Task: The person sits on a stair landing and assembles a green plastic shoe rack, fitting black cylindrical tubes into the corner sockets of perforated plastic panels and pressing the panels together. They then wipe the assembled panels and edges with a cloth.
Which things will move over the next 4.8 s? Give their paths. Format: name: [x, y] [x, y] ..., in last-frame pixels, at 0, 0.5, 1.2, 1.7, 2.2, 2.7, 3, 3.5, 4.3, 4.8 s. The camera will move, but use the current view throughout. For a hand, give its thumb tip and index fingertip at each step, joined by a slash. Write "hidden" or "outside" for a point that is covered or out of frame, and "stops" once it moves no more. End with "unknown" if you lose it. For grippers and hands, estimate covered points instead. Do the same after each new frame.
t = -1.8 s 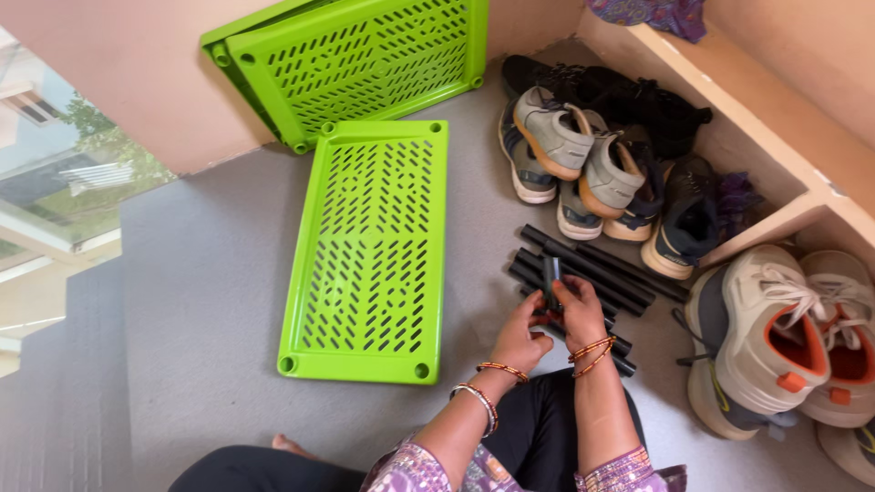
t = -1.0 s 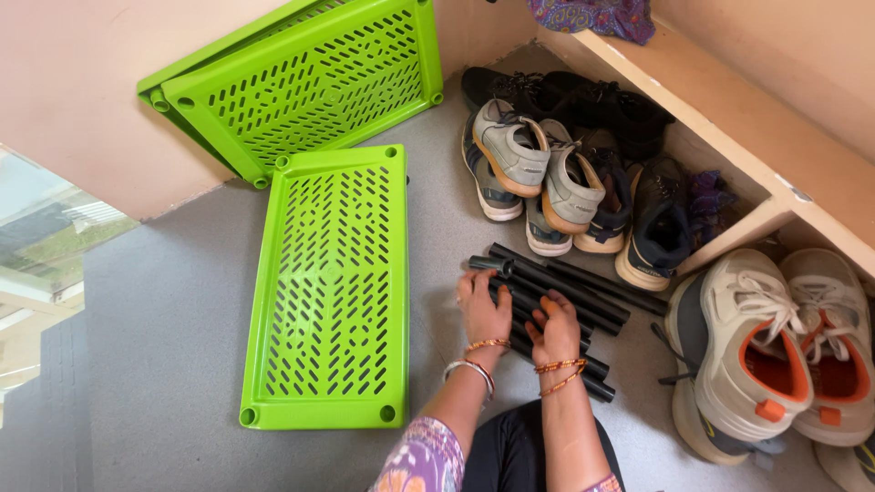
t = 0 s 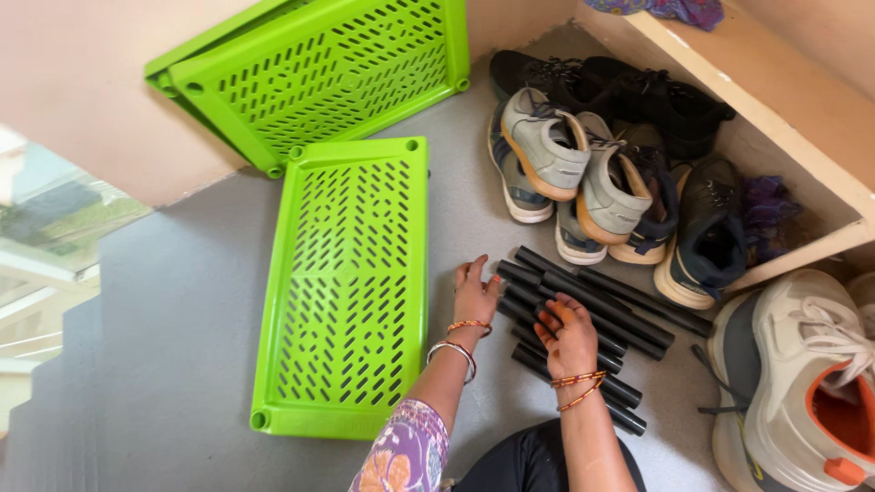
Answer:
green perforated plastic panel: [343, 287] [339, 290] [301, 295] [257, 307] [257, 309] [258, 326] [276, 342] [278, 367] [292, 391] [262, 369]
short black tube: hidden hidden [416, 198] [383, 193] [379, 192] [404, 218] [452, 273] [459, 326] [477, 320] [486, 317]
short black tube: hidden hidden hidden [354, 255] [346, 249] [371, 275] [417, 331] [413, 373] [441, 379] [458, 382]
long black tube: [580, 392] [580, 392] [580, 373] [556, 386] [537, 378] [522, 402] [509, 422] [475, 474] stops
long black tube: [577, 365] [577, 365] [577, 365] [577, 365] [565, 393] [543, 442] outside stops
left hand: [497, 279]/[486, 257] [398, 348]/[379, 313] [296, 421]/[276, 348] [182, 401]/[169, 353] [185, 400]/[170, 352] [171, 408]/[162, 361] [158, 422]/[164, 376] [216, 418]/[176, 390] [311, 373]/[286, 349] [379, 331]/[353, 282]
right hand: [561, 305]/[559, 296] [494, 325]/[490, 319] [514, 361]/[519, 330] [561, 312]/[560, 292] [514, 395]/[506, 360] [546, 349]/[540, 328] [526, 336]/[537, 314] [346, 385]/[326, 366] [422, 366]/[411, 341] [481, 332]/[489, 294]

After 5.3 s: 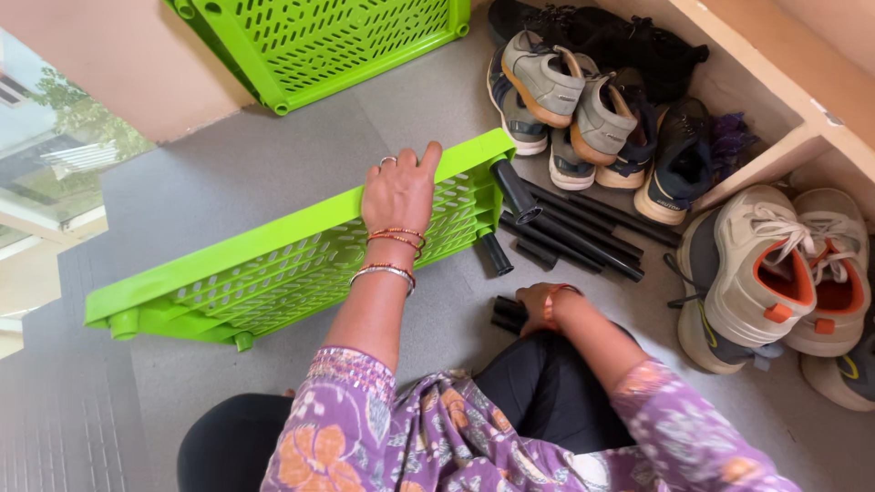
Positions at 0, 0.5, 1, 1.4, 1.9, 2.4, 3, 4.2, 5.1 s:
green perforated plastic panel: [312, 253] [289, 276] [290, 269] [293, 264] [300, 258] [300, 266] [304, 275] stops
short black tube: [514, 190] [492, 193] [496, 188] [497, 186] [502, 186] [502, 188] [502, 192] [498, 196] [497, 199]
short black tube: [494, 254] [463, 255] [476, 246] [483, 239] [486, 238] [481, 245] [479, 255] stops
long black tube: [517, 325] [537, 318] [587, 238] [586, 242] [578, 254] hidden hidden hidden hidden
long black tube: [526, 313] [536, 306] [587, 220] [591, 218] [587, 227] hidden hidden hidden hidden
left hand: [421, 173]/[429, 153] [402, 179]/[406, 155] [403, 176]/[408, 154] [413, 188]/[411, 151] [421, 189]/[415, 148] [419, 186]/[414, 146] [415, 179]/[413, 152] [455, 164]/[491, 135] [459, 185]/[487, 128]
right hand: [525, 339]/[522, 302] [520, 329]/[508, 289] [540, 233]/[541, 190] [532, 229]/[546, 187] [524, 235]/[535, 189] [517, 174]/[492, 193] [479, 185]/[489, 193] [490, 199]/[486, 211] [487, 208]/[490, 201]

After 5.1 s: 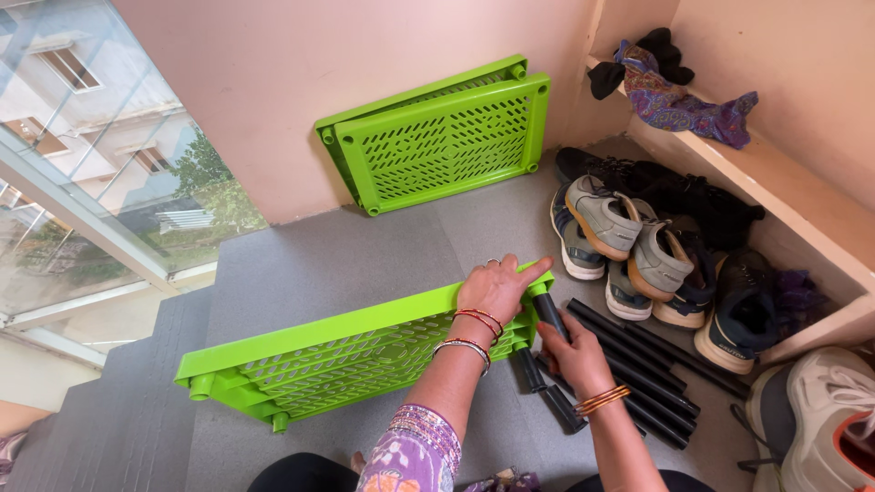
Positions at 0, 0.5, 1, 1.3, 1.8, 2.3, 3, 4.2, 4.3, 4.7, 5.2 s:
green perforated plastic panel: [372, 351] [371, 353] [364, 357] [364, 350] [368, 356] [367, 354] [343, 344] [392, 286] [388, 293] [407, 297] [376, 325]
short black tube: [562, 409] [562, 409] [562, 409] [562, 409] [562, 409] [548, 399] [531, 386] [532, 436] stops
short black tube: [551, 320] [556, 329] [557, 337] [574, 349] [571, 354] [568, 363] [564, 378] [564, 378] [564, 378] [564, 378] hidden
short black tube: [528, 369] [528, 371] [525, 368] [524, 364] [522, 365] [520, 358] [520, 348] [573, 280] [577, 303] [626, 305] [553, 304]
left hand: [518, 302]/[550, 259] [530, 316]/[553, 261] [555, 321]/[557, 271] [549, 318]/[559, 271] [552, 320]/[555, 262] [556, 324]/[554, 264] [470, 262]/[509, 230] [378, 257]/[396, 198] [395, 260]/[414, 209] [389, 271]/[354, 223] [349, 279]/[352, 191]
right hand: [540, 326]/[543, 320] [544, 333]/[550, 315] [563, 339]/[556, 319] [579, 352]/[581, 336] [573, 367]/[579, 344] [527, 390]/[523, 366] [518, 387]/[528, 374] [531, 365]/[533, 359] [521, 353]/[526, 342] [517, 254]/[479, 204] [415, 278]/[359, 239]

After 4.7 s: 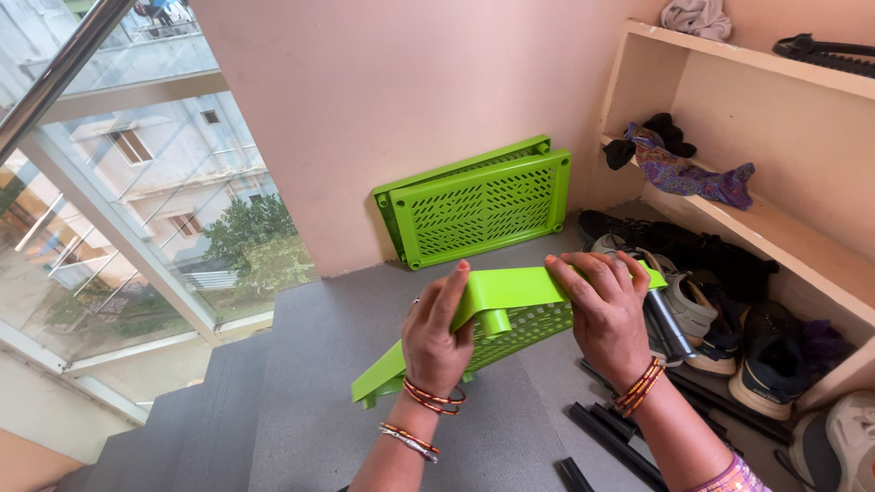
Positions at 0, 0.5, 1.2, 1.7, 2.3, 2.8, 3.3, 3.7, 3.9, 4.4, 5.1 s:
green perforated plastic panel: [492, 325] [474, 342] [448, 341] [417, 340] [426, 341] [421, 343] [422, 345] [418, 325] [410, 316] [420, 311] [420, 357]
short black tube: [669, 325] [610, 329] [560, 300] [525, 281] [506, 261] [508, 276] [517, 297] [532, 296] [552, 313] [569, 417] [583, 450]
left hand: [473, 306]/[463, 266] [445, 311]/[457, 243] [426, 284]/[427, 253] [490, 249]/[501, 232] [501, 274]/[493, 234] [491, 264]/[487, 235] [481, 256]/[487, 236] [495, 261]/[491, 224] [496, 241]/[501, 206] [513, 270]/[510, 231] [504, 349]/[509, 336]
right hand: [575, 292]/[548, 253] [497, 310]/[456, 279] [546, 292]/[560, 270] [519, 268]/[520, 280] [520, 277]/[537, 260] [502, 282]/[524, 275] [506, 279]/[511, 280] [543, 267]/[519, 274] [566, 288]/[540, 287] [578, 419]/[566, 408] [581, 456]/[584, 431]

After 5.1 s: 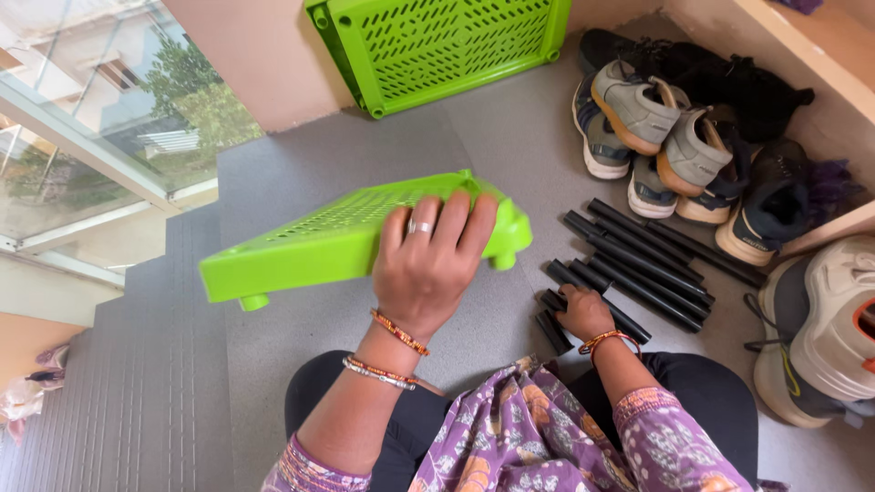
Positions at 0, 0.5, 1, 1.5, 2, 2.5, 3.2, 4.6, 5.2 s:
green perforated plastic panel: [369, 230] [406, 204] [427, 191] [417, 228] [411, 226] [424, 237] stops
purple patterned cloth: outside outside outside outside outside outside outside [562, 197] [411, 326]
left hand: [473, 216]/[479, 198] [422, 290]/[439, 282] [391, 295]/[408, 275] [406, 339]/[412, 276] [402, 308]/[418, 286] [389, 322]/[409, 300] [539, 331]/[542, 310] [540, 296]/[496, 240] [407, 275]/[459, 258]
right hand: [558, 312]/[563, 289] [525, 240]/[500, 242] [442, 261]/[451, 254] [418, 320]/[422, 313] [550, 325]/[532, 310] [568, 313]/[555, 295] [612, 190]/[627, 162] [600, 162]/[600, 113] [428, 304]/[450, 251]

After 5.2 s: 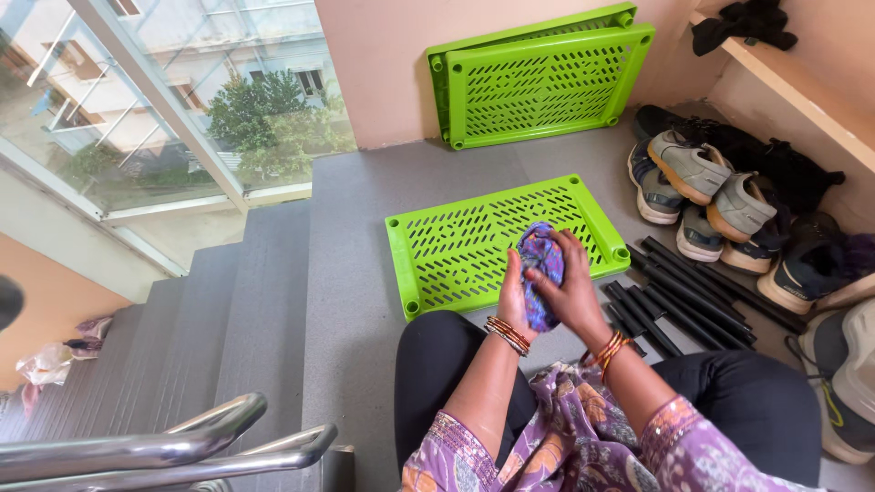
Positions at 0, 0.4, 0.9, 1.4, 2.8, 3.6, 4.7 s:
green perforated plastic panel: [502, 246] [502, 246] [502, 246] [506, 251] [489, 209] [503, 199] [503, 196]
purple patterned cloth: [540, 273] [526, 259] [553, 262] [544, 272] [503, 276] [504, 286] [523, 272]
left hand: [509, 254]/[551, 249] [489, 252]/[515, 249] [443, 270]/[436, 272] [408, 284]/[399, 308] [456, 262]/[435, 264] [474, 251]/[456, 243] [477, 255]/[453, 242]
right hand: [528, 277]/[553, 236] [536, 253]/[529, 229] [562, 253]/[561, 240] [545, 267]/[544, 244] [514, 285]/[504, 252] [512, 290]/[509, 265] [526, 276]/[522, 253]

